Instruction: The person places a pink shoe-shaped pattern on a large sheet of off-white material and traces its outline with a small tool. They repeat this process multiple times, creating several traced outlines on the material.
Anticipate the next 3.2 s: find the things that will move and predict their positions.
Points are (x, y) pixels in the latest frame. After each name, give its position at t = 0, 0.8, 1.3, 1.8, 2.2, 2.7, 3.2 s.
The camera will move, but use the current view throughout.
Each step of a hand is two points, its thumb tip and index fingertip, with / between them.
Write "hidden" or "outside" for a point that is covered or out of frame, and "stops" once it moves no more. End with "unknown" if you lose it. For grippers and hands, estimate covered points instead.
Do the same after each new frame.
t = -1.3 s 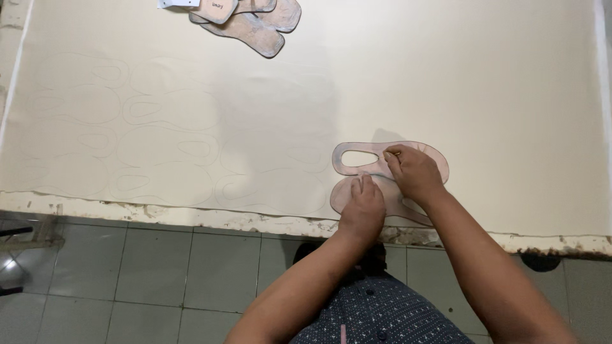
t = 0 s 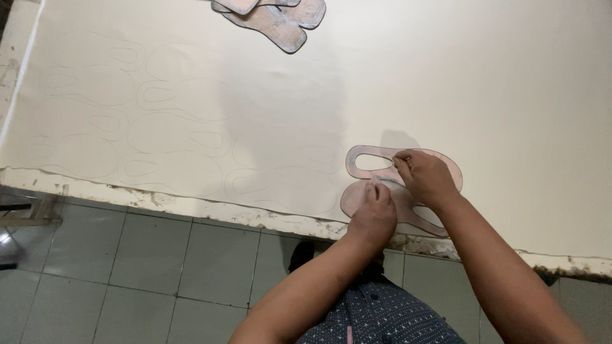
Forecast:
pink double shoe-shaped pattern: (402, 186) (402, 186) (400, 188) (396, 187) (391, 188) (419, 112) (409, 116)
small thin tracing tool: (400, 160) (436, 195) (463, 219) (471, 191) (478, 168) (486, 138) (478, 141)
left hand: (385, 212)/(383, 193) (387, 214)/(381, 192) (389, 213)/(375, 189) (364, 210)/(350, 183) (373, 185)/(358, 176) (356, 137)/(346, 118) (356, 134)/(346, 118)
right hand: (395, 161)/(397, 160) (446, 189)/(437, 192) (448, 221)/(450, 219) (436, 226)/(450, 216) (441, 213)/(449, 214) (469, 135)/(471, 132) (456, 141)/(466, 136)

